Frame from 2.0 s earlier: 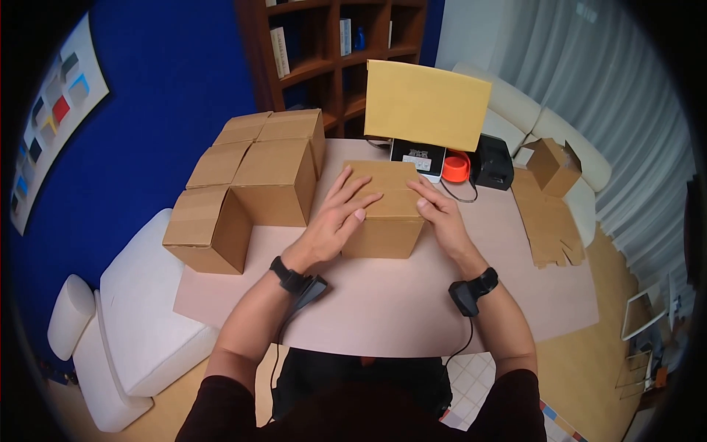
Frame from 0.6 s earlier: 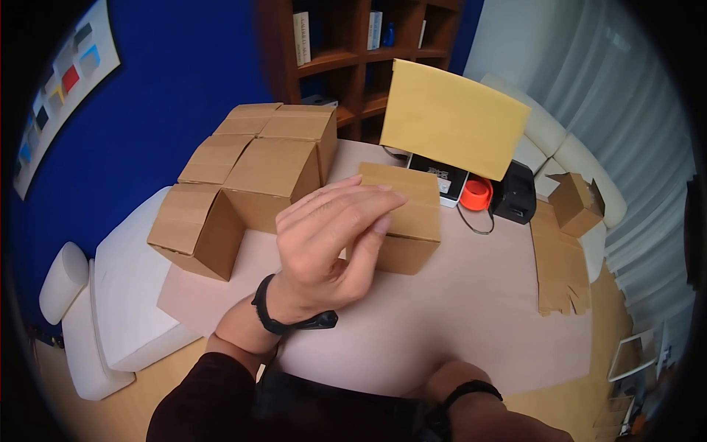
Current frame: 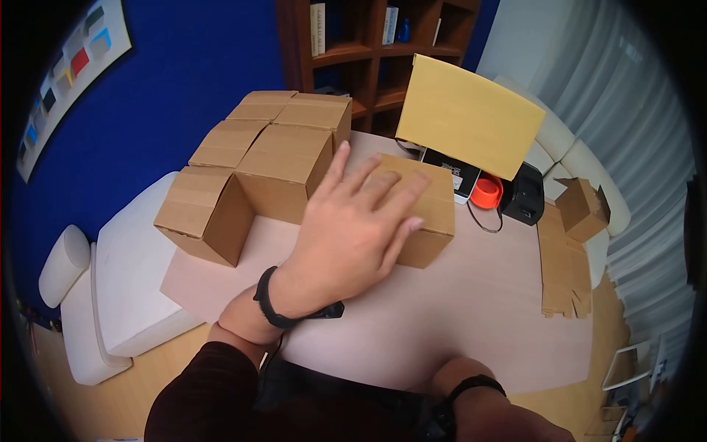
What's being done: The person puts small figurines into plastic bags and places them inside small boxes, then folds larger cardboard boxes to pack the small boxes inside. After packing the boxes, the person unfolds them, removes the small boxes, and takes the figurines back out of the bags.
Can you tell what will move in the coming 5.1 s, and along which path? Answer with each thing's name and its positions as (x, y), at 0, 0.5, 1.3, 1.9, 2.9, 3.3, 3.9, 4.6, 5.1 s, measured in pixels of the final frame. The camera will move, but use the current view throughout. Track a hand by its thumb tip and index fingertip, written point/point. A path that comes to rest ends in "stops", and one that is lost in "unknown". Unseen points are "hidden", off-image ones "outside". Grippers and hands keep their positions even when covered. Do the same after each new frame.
brown cardboard box: (420, 212) (420, 212) (411, 209) (412, 210) (424, 237) (423, 247) (432, 248) (466, 270) (452, 258)
left hand: (408, 214)/(424, 181) (399, 240)/(426, 195) (388, 209)/(379, 175) (391, 196)/(376, 177) (379, 244)/(391, 192) (414, 244)/(413, 182) (381, 221)/(375, 177) (416, 221)/(434, 232) (383, 219)/(403, 221)

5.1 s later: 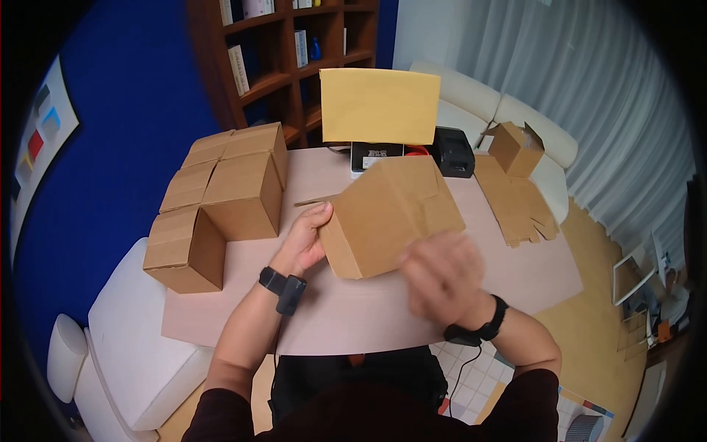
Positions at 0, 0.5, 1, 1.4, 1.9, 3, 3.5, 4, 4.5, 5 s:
brown cardboard box: (392, 215) (375, 216) (360, 163) (360, 147) (414, 134) (531, 197) (522, 217) stops
left hand: (327, 204)/(344, 202) (320, 181)/(342, 182) (276, 155)/(296, 148) (289, 171)/(303, 175) (347, 181)/(381, 181) (441, 175)/(447, 172) (356, 207)/(364, 203) (252, 192)/(236, 176) (255, 185)/(238, 174) (257, 187)/(254, 182)
right hand: (413, 268)/(408, 257) (406, 242)/(394, 209) (401, 252)/(400, 241) (441, 190)/(412, 169) (394, 243)/(393, 215) (560, 232)/(560, 226) (543, 252)/(550, 253) (379, 202)/(374, 187) (314, 188)/(320, 182) (310, 189)/(315, 185)

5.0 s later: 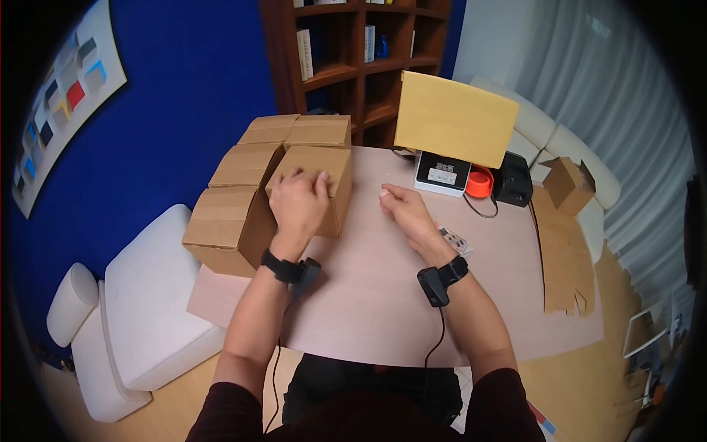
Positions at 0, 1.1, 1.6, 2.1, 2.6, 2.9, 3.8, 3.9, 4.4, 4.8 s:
brown cardboard box: (315, 188) (378, 196) (360, 205) (361, 205) (368, 194) (396, 187) (434, 218) (451, 233) (455, 219) (480, 216)
orange and clear figurine box: hidden hidden hidden hidden (367, 207) hidden hidden hidden (398, 243) (398, 243)
left hand: (327, 182)/(322, 175) (360, 197)/(349, 166) (339, 214)/(334, 200) (361, 195)/(349, 173) (321, 200)/(318, 200) (339, 211)/(350, 211) (371, 164)/(393, 175) (383, 165)/(406, 178) (381, 156)/(397, 177) (377, 163)/(392, 174)
right hand: (380, 194)/(382, 189) (409, 197)/(410, 171) (389, 221)/(379, 202) (377, 196)/(394, 192) (413, 195)/(412, 185) (424, 252)/(425, 241) (460, 291)/(465, 275) (498, 239)/(508, 219) (503, 254)/(509, 226) (489, 248)/(494, 219)

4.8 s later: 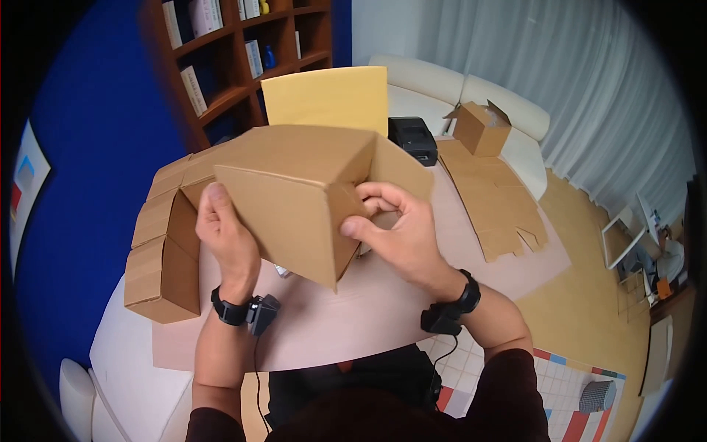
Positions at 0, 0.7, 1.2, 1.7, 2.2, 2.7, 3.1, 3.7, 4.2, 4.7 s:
brown cardboard box: (315, 199) (340, 112) (321, 143) (428, 130) (491, 196) (484, 194) (494, 202) stops
brown cardboard box: (162, 278) (162, 278) (162, 278) (162, 278) (162, 278) (168, 279) (185, 284) (256, 247) (250, 250) (267, 246)
left hand: (215, 187)/(239, 189) (249, 219)/(241, 204) (239, 172)/(258, 156) (302, 146)/(326, 135) (283, 198)/(295, 190) (138, 241)/(125, 232) (152, 271)/(132, 272) (200, 235)/(205, 220) (197, 240)/(209, 226) (219, 257)/(207, 209)
right hand: (347, 226)/(353, 193) (385, 204)/(384, 191) (358, 244)/(351, 228) (503, 175)/(499, 166) (512, 228)/(509, 228) (503, 236)/(507, 222) (322, 259)/(314, 239) (271, 238)/(267, 216) (271, 242)/(262, 231) (259, 255)/(280, 212)

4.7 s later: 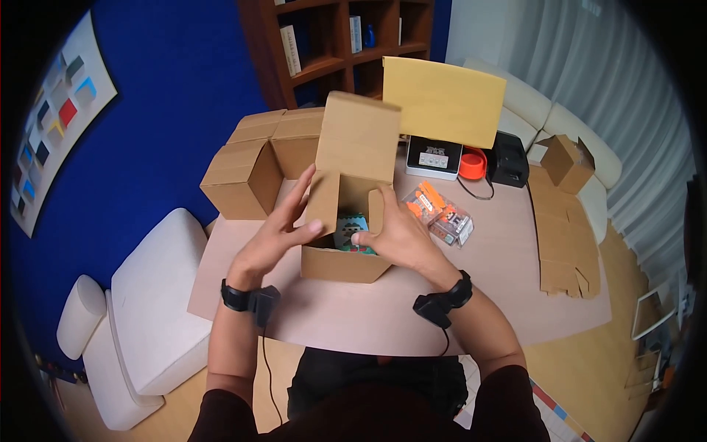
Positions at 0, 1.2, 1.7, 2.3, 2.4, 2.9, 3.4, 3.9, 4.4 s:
brown cardboard box: (349, 221) (390, 187) (439, 195) (443, 217) (435, 219) (436, 196) (442, 185) (460, 145) (440, 161)
teal figurine box: (353, 233) (409, 212) (409, 249) stops
left hand: (325, 223)/(314, 169) (321, 233)/(326, 217) (373, 200)/(391, 183) (381, 144)/(403, 154) (369, 145)/(391, 154) (351, 142)/(370, 143) (328, 165)/(330, 148) (408, 246)/(422, 190) (325, 164)/(349, 147)
right hand: (355, 230)/(384, 193) (450, 256)/(445, 239) (440, 266)/(440, 252) (493, 224)/(498, 205) (483, 239)/(486, 223) (461, 227)/(464, 184) (488, 201)/(479, 179) (460, 245)/(464, 220) (467, 242)/(481, 200)

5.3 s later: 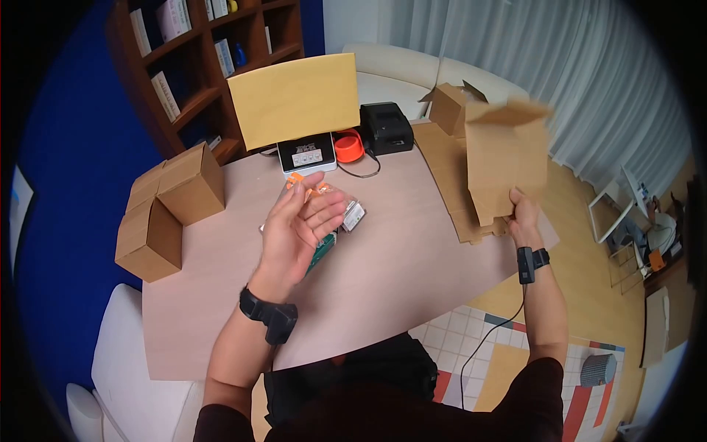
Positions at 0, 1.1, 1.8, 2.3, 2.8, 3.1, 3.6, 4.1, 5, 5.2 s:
brown cardboard box: (505, 162) (475, 185) (461, 170) (474, 186) stops
brown cardboard box: (149, 240) (149, 240) (143, 242) (175, 243) (204, 239) (207, 235) (222, 230) (208, 228) (308, 168) (305, 160)
purple and white figurine box: hidden hidden hidden hidden hidden hidden hidden (226, 238) (322, 174) (307, 174)
left hand: (296, 185)/(318, 175) (209, 224)/(222, 215) (118, 222)/(107, 217) (160, 246)/(151, 249) (188, 252)/(177, 232) (187, 253)/(173, 225) (215, 253)/(203, 224) (193, 269)/(159, 247) (288, 214)/(279, 189) (258, 182)/(270, 178)
right hand: (511, 188)/(508, 184) (481, 171)/(492, 157) (458, 173)/(463, 158) (274, 200)/(271, 181) (244, 211)/(240, 191) (248, 218)/(235, 205) (234, 234)/(253, 197) (238, 204)/(232, 202) (349, 146)/(352, 146) (325, 182)/(328, 174)

